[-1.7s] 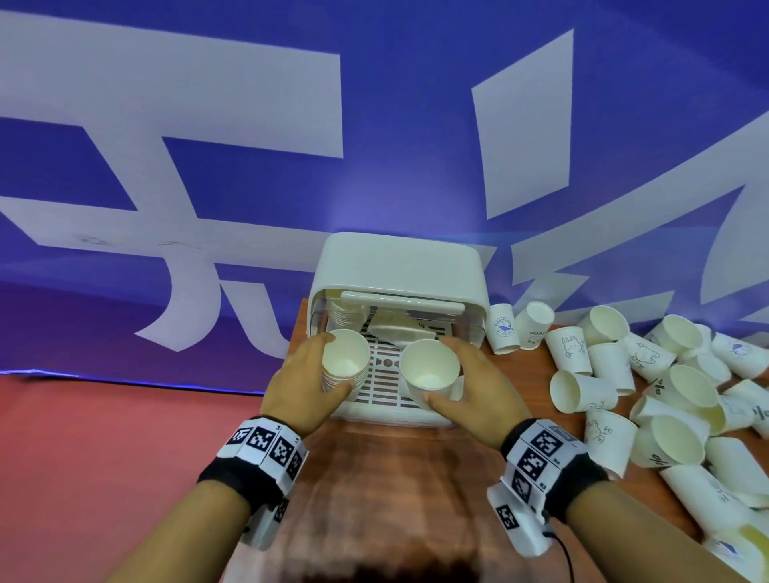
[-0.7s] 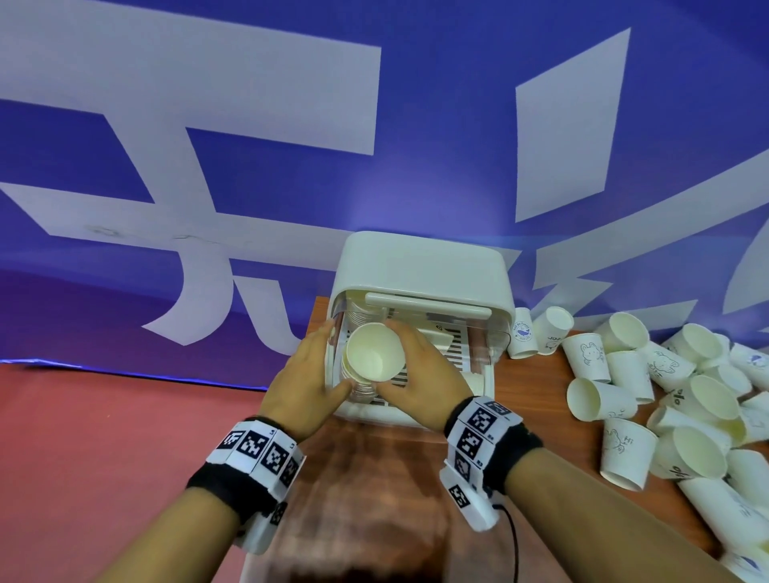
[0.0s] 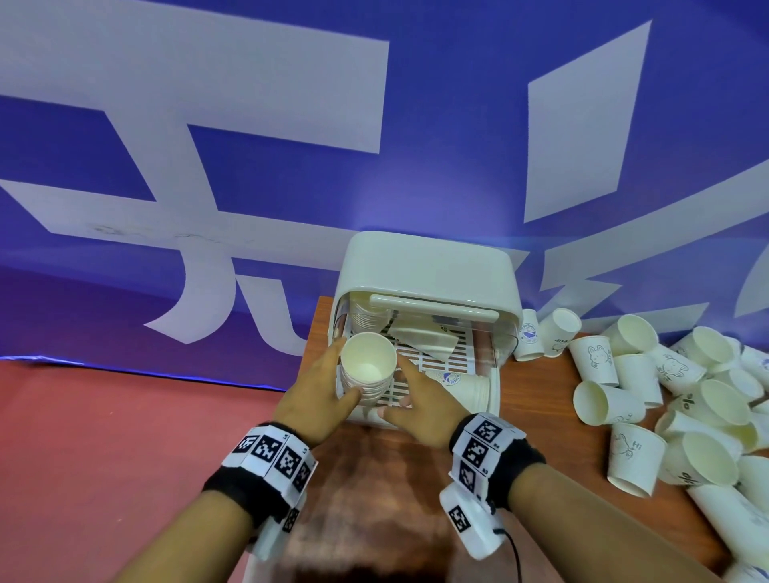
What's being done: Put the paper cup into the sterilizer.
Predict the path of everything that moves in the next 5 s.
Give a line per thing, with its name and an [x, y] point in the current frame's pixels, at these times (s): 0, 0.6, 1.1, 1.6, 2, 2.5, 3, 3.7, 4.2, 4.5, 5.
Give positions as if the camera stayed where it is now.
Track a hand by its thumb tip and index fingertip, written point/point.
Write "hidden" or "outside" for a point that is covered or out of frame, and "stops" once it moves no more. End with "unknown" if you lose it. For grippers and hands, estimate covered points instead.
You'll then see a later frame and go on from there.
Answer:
stack of white paper cups: [369, 370] [366, 348] [361, 343] [408, 339] [426, 338] [409, 337] [408, 339] [416, 341] stops
white paper cup: [369, 358] [369, 336] [362, 332] [410, 328] [430, 321] [413, 320] [411, 325] [420, 327] stops
left hand: [362, 390]/[357, 337] [362, 362]/[356, 318] [363, 360]/[342, 332] [394, 358]/[400, 327] [402, 351]/[409, 321] [389, 349]/[395, 321] [403, 357]/[395, 323] [406, 358]/[397, 325] [411, 371]/[405, 332] [500, 416]/[494, 371] [674, 485]/[660, 439]
right hand: [376, 408]/[387, 348] [374, 382]/[381, 330] [366, 376]/[379, 320] [403, 362]/[422, 323] [431, 361]/[445, 324] [420, 361]/[433, 330] [421, 370]/[432, 329] [430, 366]/[439, 323] [477, 412]/[474, 370] [556, 468]/[551, 428] [716, 494]/[699, 467]

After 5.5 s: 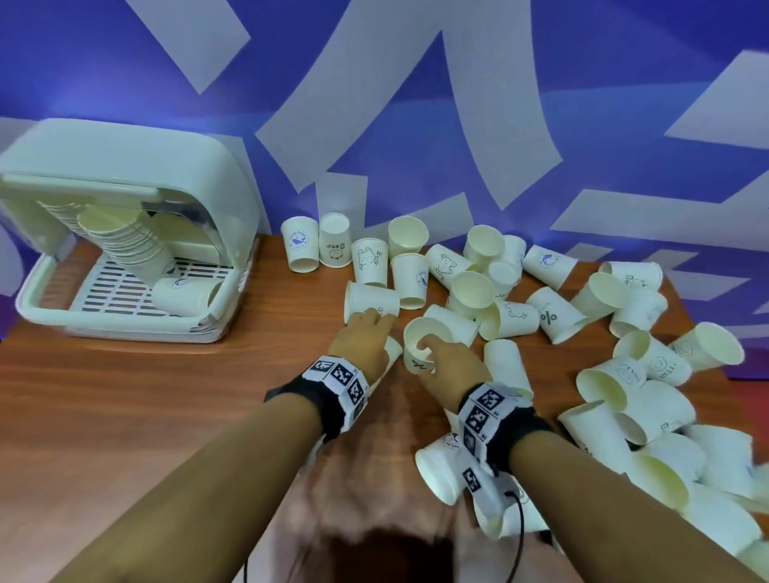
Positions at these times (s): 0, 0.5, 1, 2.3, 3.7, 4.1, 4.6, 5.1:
white paper cup with line drawing: [386, 358] [327, 350] [75, 289] [82, 286] [79, 299] stops
paper cup with percent sign: [423, 345] [385, 317] [173, 311] [53, 250] [53, 283] stops
left hand: [380, 348]/[394, 319] [315, 335]/[322, 328] [22, 289]/[44, 279] [22, 295]/[56, 291] [52, 261]/[62, 216] [242, 285]/[251, 246] [361, 295]/[348, 280] [361, 295]/[352, 290]
right hand: [422, 365]/[420, 344] [384, 310]/[383, 305] [172, 299]/[174, 299] [34, 248]/[46, 251] [149, 293]/[154, 268] [325, 301]/[328, 278] [408, 273]/[411, 252] [406, 279]/[409, 250]

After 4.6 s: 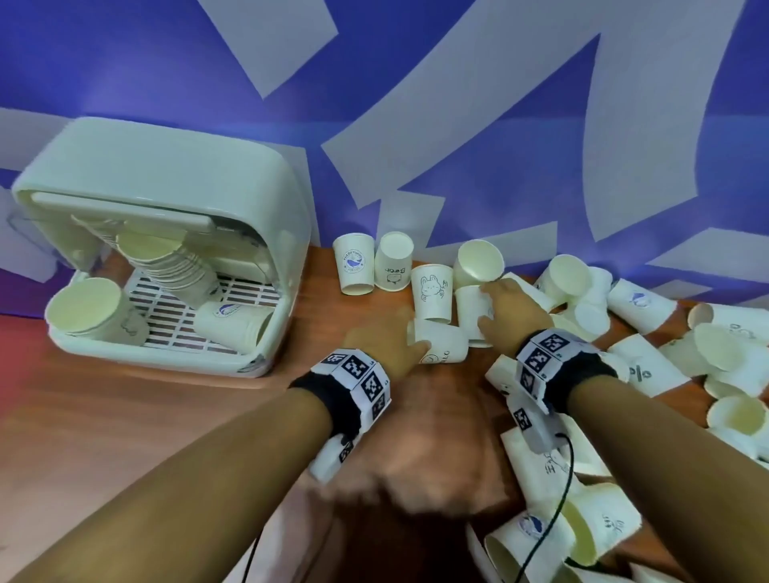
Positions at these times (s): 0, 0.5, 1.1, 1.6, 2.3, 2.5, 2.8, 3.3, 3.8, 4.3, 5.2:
white paper cup with small sketch: [437, 341] [441, 343] [394, 360] [153, 341] outside outside outside [36, 303] outside hidden hidden
plain white paper cup: [473, 315] [473, 319] [463, 347] [306, 346] [136, 320] [132, 316] [138, 316] [135, 317] [41, 277] [74, 291] [83, 304]
left hand: [429, 341]/[411, 318] [427, 337]/[413, 327] [389, 339]/[405, 328] [157, 317]/[186, 304] outside outside [18, 308]/[37, 304] [43, 322]/[74, 324] outside outside [86, 375]/[91, 291]
right hand: [481, 314]/[483, 287] [475, 318]/[478, 282] [475, 339]/[474, 334] [315, 339]/[313, 345] [134, 322]/[135, 316] [126, 314]/[130, 310] [135, 313]/[135, 310] [132, 314]/[129, 312] [24, 280]/[35, 276] [58, 309]/[64, 306] [187, 419]/[194, 376]

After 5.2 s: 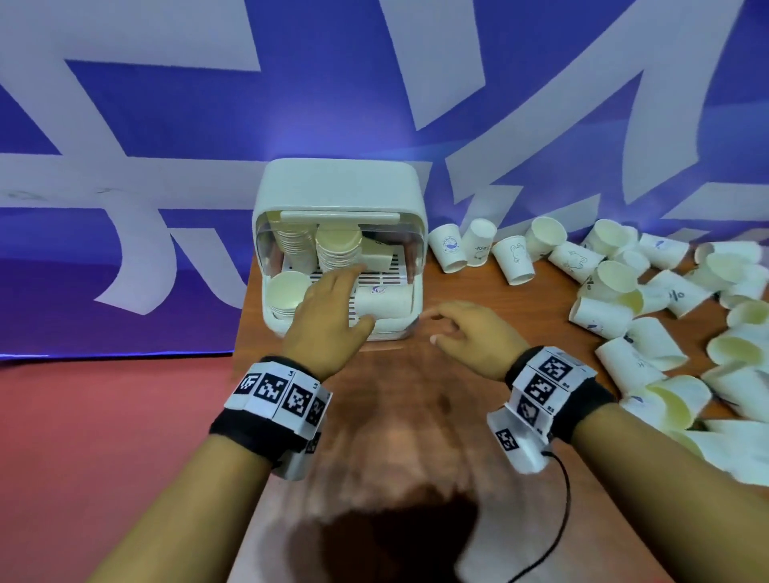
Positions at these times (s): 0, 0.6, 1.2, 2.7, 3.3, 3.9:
paper cup with round blue logo: hidden [613, 418] [613, 418] [500, 358] [334, 289] [282, 260]
paper cup with black lettering: hidden [739, 472] [748, 463] [623, 390] [459, 313] [353, 283]
left hand: [371, 314]/[361, 262] [587, 402]/[566, 348] [663, 429]/[645, 407] [535, 371]/[531, 352] [345, 306]/[354, 291] [274, 275]/[284, 269]
right hand: [432, 337]/[420, 315] [649, 410]/[627, 387] [727, 461]/[701, 438] [634, 372]/[611, 364] [475, 305]/[460, 299] [373, 281]/[372, 282]

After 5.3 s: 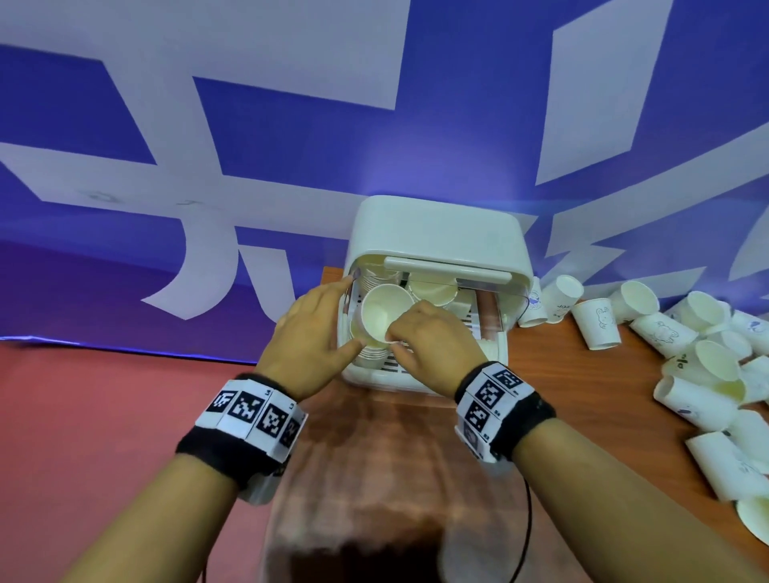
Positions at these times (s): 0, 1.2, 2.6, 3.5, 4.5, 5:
paper cup with black lettering: [383, 316] [373, 334] [373, 334] [373, 334] hidden hidden
paper cup with blue whale logo: [532, 304] [532, 304] [544, 290] [621, 326] [505, 342] [392, 316]
paper cup with bear print: [560, 298] [560, 298] [554, 297] [626, 314] [583, 338] [487, 339]
left hand: [365, 337]/[349, 272] [556, 390]/[550, 339] [547, 302]/[535, 268] [616, 317]/[613, 305] [480, 340]/[486, 329] [372, 323]/[381, 314]
right hand: [395, 348]/[392, 345] [609, 422]/[588, 399] [572, 303]/[557, 269] [652, 332]/[656, 265] [598, 377]/[614, 309] [517, 354]/[506, 343]

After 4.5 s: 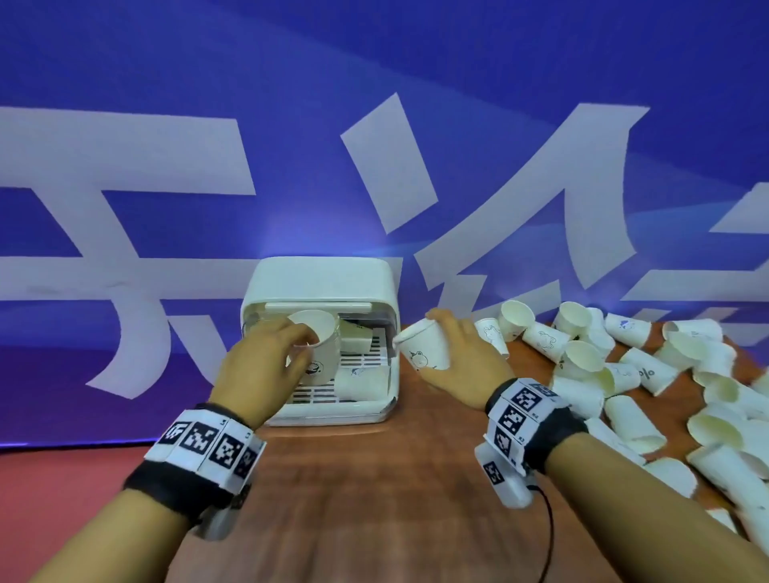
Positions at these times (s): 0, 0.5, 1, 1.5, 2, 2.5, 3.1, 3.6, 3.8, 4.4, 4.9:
paper cup with blue whale logo: [315, 346] [238, 341] [251, 347] [259, 365] [248, 373] hidden hidden hidden hidden hidden hidden
paper cup with bear print: [423, 345] [348, 358] [315, 347] [311, 364] [270, 343] [267, 367] [266, 369] [265, 370] [265, 370] [265, 370] hidden
paper cup with rabbit drawing: [490, 335] [490, 335] [490, 335] [490, 335] [490, 335] [490, 335] [490, 335] [490, 335] [490, 335] [494, 339] [491, 353]
left hand: [308, 350]/[316, 342] [233, 353]/[244, 345] [253, 370]/[255, 371] [247, 384]/[262, 381] [233, 364]/[227, 320] [228, 356]/[218, 307] [295, 356]/[298, 318] [450, 346]/[446, 313] [486, 323]/[481, 293] [498, 321]/[490, 298] [480, 325]/[486, 324]
right hand: [418, 370]/[427, 316] [357, 362]/[355, 356] [324, 362]/[329, 360] [320, 356]/[317, 353] [284, 359]/[283, 357] [284, 383]/[264, 367] [361, 382]/[347, 363] [506, 356]/[494, 343] [534, 336]/[523, 324] [528, 325]/[519, 301] [525, 326]/[514, 313]

